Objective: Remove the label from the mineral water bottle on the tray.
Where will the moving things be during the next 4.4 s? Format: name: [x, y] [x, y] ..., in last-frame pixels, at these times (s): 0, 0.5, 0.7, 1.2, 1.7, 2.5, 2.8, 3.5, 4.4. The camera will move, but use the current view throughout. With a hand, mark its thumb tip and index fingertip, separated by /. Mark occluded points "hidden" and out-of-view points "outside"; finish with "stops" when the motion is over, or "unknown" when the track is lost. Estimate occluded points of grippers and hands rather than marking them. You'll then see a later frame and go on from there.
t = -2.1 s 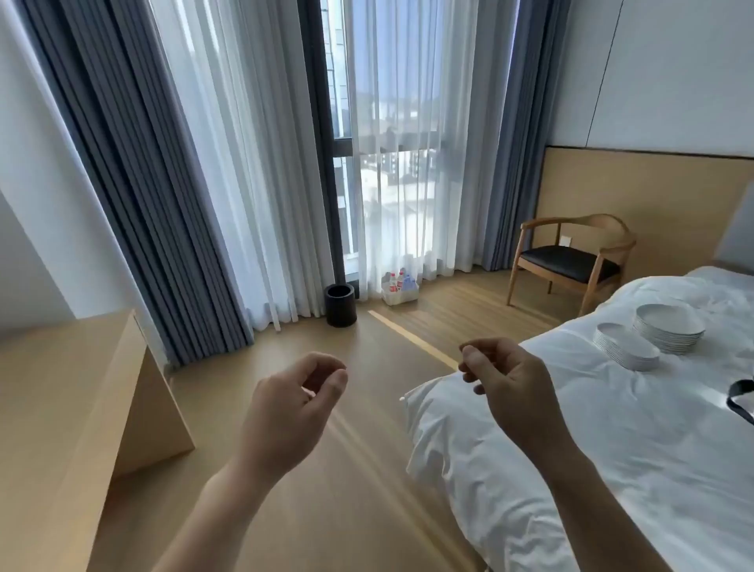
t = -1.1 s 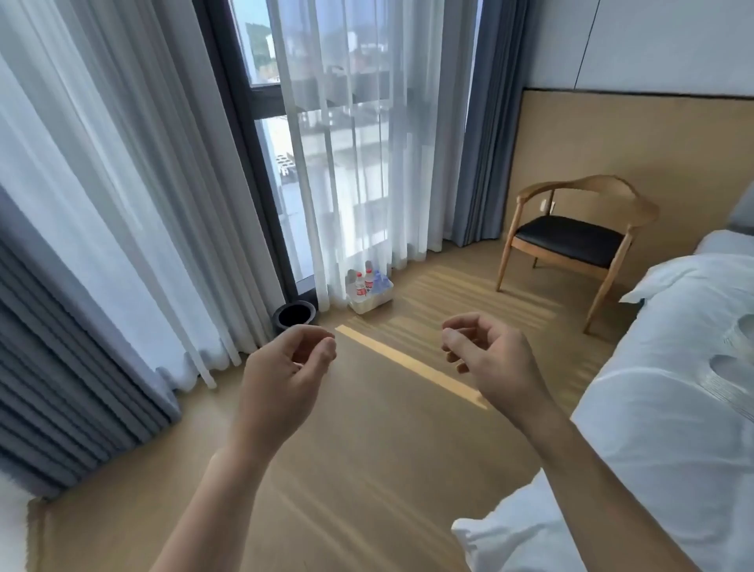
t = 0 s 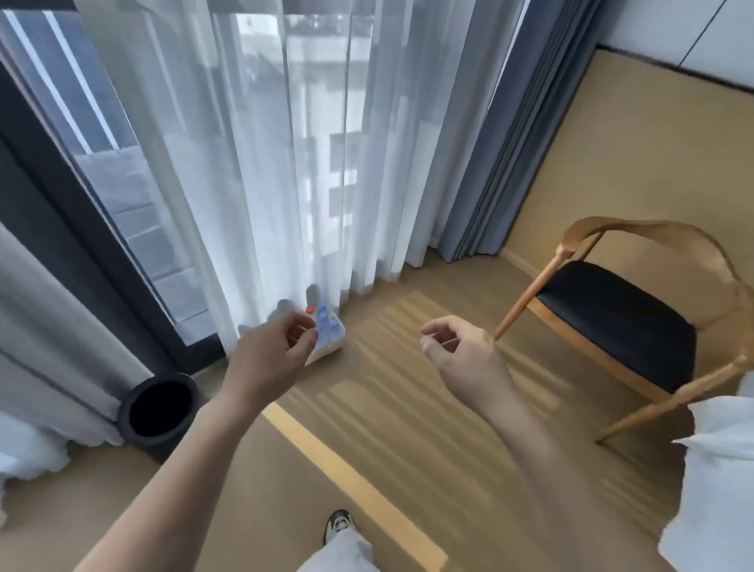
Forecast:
small bottle with blue cap: hidden [332, 324] [332, 324] [332, 324] [332, 324] [332, 324] [332, 324] [322, 301] [321, 311]
crumpled blue rainbow label: hidden hidden hidden [311, 331] [309, 347] [292, 354] stops
left hand: [315, 329]/[318, 326] [292, 232]/[295, 235] [297, 248]/[300, 251] [309, 322]/[308, 319] [308, 350]/[306, 350] [273, 350]/[280, 348] [280, 337]/[283, 337] [318, 312]/[315, 309] [315, 313]/[323, 311]
right hand: [425, 333]/[419, 330] [354, 237]/[351, 234] [342, 254]/[339, 250] [327, 304]/[322, 302] [315, 336]/[312, 328] [307, 333]/[306, 329] [308, 339]/[302, 330] [328, 292]/[326, 288] [317, 292]/[320, 295]

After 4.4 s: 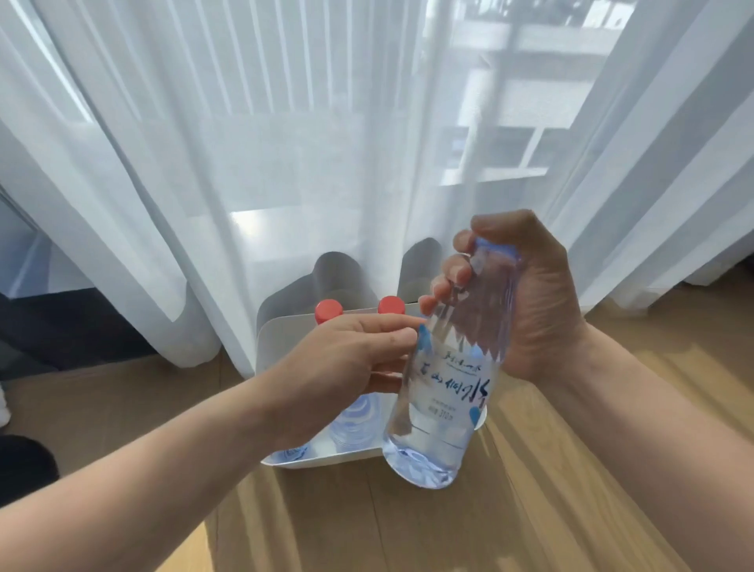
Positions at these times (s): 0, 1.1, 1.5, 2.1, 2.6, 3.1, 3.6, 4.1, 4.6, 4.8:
bluish bottle with purple swirl cap: [355, 422] [355, 422] [355, 422] [355, 422] [355, 422] [358, 411] [397, 402] [389, 410] stops
small bottle with blue cap: [457, 360] [456, 335] [470, 329] [461, 347] [444, 408] stops
small bottle with blue cap: [426, 360] [426, 360] [426, 360] [426, 360] [426, 360] [426, 360] [429, 358] [509, 297] [482, 349] [469, 324]
small clear and blue label: [448, 383] [402, 357] [313, 323] [294, 360] [297, 392] stops
small clear and blue label: hidden hidden hidden hidden hidden hidden hidden [500, 327] [474, 379] [443, 348]
left hand: [414, 338]/[452, 342] [372, 348]/[378, 355] [333, 338]/[323, 336] [274, 373]/[282, 378] [305, 355]/[308, 364] [376, 378]/[373, 359] [419, 398]/[419, 354] [398, 281]/[418, 275] [435, 323]/[447, 317] [394, 308]/[394, 321]
right hand: [461, 229]/[473, 252] [466, 209]/[473, 233] [471, 246]/[469, 265] [452, 291]/[469, 300] [433, 400]/[437, 387] [441, 367]/[434, 349] [422, 354]/[436, 347] [583, 170]/[535, 204] [538, 191]/[517, 234] [517, 209]/[482, 225]

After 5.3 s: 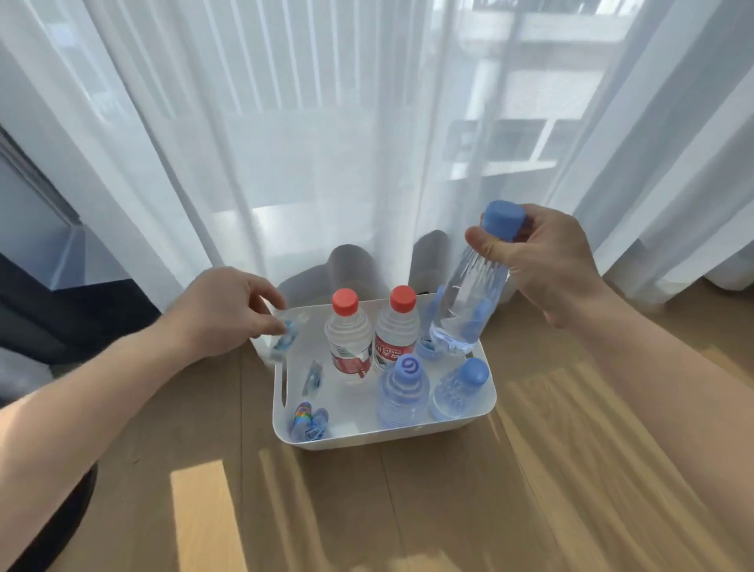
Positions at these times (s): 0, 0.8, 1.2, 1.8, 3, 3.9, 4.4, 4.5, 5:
clear bottle with red cap: [349, 336] [349, 336] [349, 336] [349, 336] [349, 336] [349, 336] [350, 322] [345, 312] [385, 254]
small bottle with blue cap: [475, 285] [455, 339] [443, 339] stops
small bottle with blue cap: [430, 334] [430, 334] [434, 297] [469, 224] [500, 230] [445, 306] [438, 310] [441, 299] [441, 299]
small clear and blue label: [286, 334] [300, 375] [296, 376] [290, 378] [290, 378] hidden hidden hidden hidden
small clear and blue label: hidden [428, 339] [427, 332] [460, 251] [344, 264] [314, 365] hidden hidden hidden
red and white label: [351, 360] [351, 360] [351, 360] [351, 360] [351, 360] [351, 360] [350, 354] [347, 346] [401, 291]
left hand: [285, 322]/[285, 313] [290, 362]/[301, 365] [307, 341]/[315, 345] [321, 271]/[329, 267] [348, 277]/[345, 280] [309, 358]/[303, 365] [367, 299]/[349, 288] [358, 280]/[340, 270] [393, 100]/[362, 110]
right hand: [462, 228]/[474, 225] [444, 335]/[452, 317] [440, 311]/[461, 310] [521, 161]/[507, 179] [509, 137]/[505, 148] [441, 293]/[458, 284] [436, 296]/[450, 279] [425, 266]/[434, 243] [376, 219]/[365, 198]

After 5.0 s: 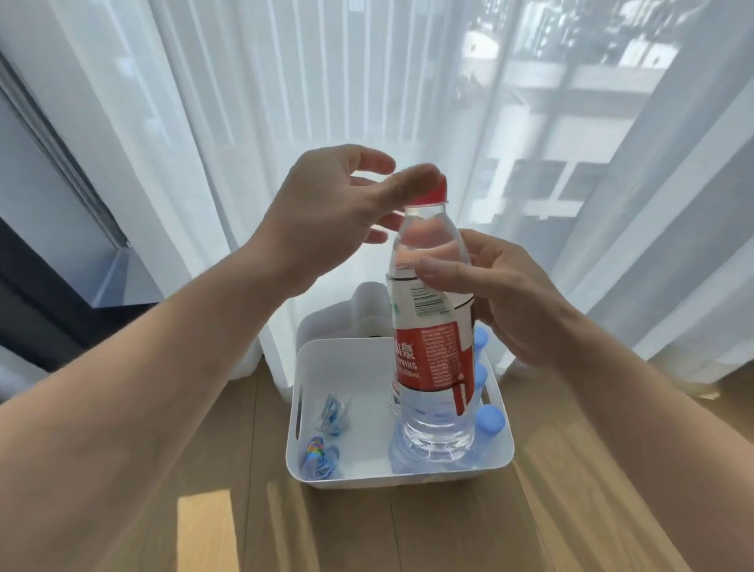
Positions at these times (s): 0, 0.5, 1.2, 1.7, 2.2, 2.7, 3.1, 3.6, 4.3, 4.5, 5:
clear bottle with red cap: [432, 318] [469, 307] [500, 325] [522, 272] [422, 265] [371, 312] [369, 355] [373, 369] stops
clear bottle with red cap: [414, 369] [414, 369] [414, 369] [414, 369] [414, 369] [414, 369] [414, 369] [413, 358] [484, 304] [498, 296] [492, 309]
red and white label: [434, 342] [463, 337] [389, 344] [343, 418] [361, 437] [372, 413] [349, 429] [355, 410] [365, 435] stops
red and white label: [410, 389] [410, 389] [410, 389] [410, 389] [410, 389] [410, 389] [410, 389] [412, 381] [472, 323] [481, 317] [471, 323]
left hand: [439, 168]/[405, 169] [461, 292]/[448, 304] [347, 307]/[342, 316] [315, 361]/[310, 370] [315, 452]/[318, 450] [377, 456]/[394, 429] [344, 456]/[339, 427] [360, 436]/[367, 428] [458, 290]/[464, 274] [464, 291]/[460, 270] [437, 276]/[456, 289]
right hand: [414, 272]/[401, 247] [458, 251]/[474, 241] [535, 229]/[511, 222] [541, 165]/[547, 179] [429, 194]/[432, 205] [341, 283]/[348, 277] [346, 331]/[372, 326] [415, 348]/[420, 336] [530, 211]/[512, 183] [530, 210]/[523, 178] [523, 195]/[525, 182]

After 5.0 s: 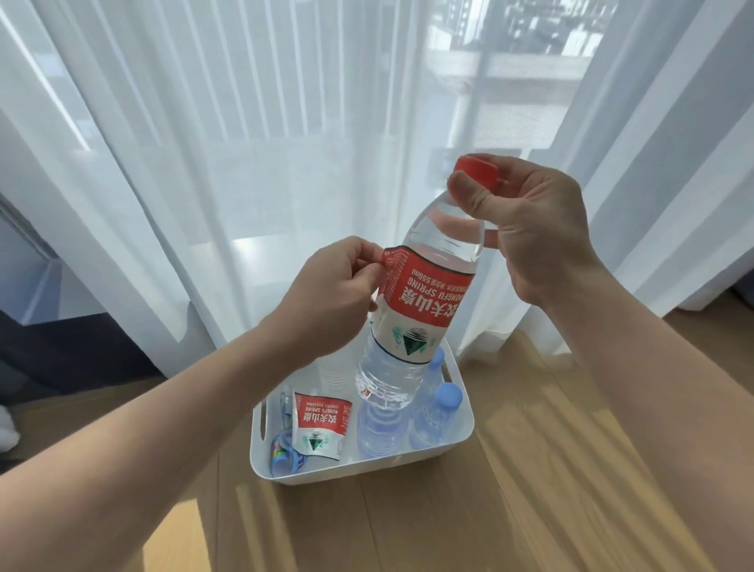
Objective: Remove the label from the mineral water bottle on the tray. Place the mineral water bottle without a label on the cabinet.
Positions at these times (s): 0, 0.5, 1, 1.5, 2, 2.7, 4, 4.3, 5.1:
clear bottle with red cap: [338, 370] [338, 370] [338, 370] [338, 370] [338, 370] [338, 370] [338, 370] [339, 348] hidden
clear bottle with red cap: [424, 289] [452, 268] [469, 263] [445, 277] [472, 262] [401, 312] [382, 354] [380, 348] hidden
red and white label: [417, 305] [404, 338] [389, 320] [367, 311] [336, 365] [280, 433] [308, 429] [308, 429] hidden
left hand: [379, 262]/[396, 273] [382, 344]/[387, 344] [333, 360]/[345, 340] [295, 320]/[305, 291] [257, 373]/[269, 359] [263, 411]/[263, 404] [335, 339]/[314, 293] [359, 361]/[341, 322] unknown
right hand: [446, 178]/[450, 166] [460, 175]/[503, 173] [472, 176]/[511, 188] [457, 207]/[468, 184] [511, 165]/[511, 150] [403, 243]/[413, 225] [390, 355]/[395, 309] [369, 354]/[380, 319] unknown

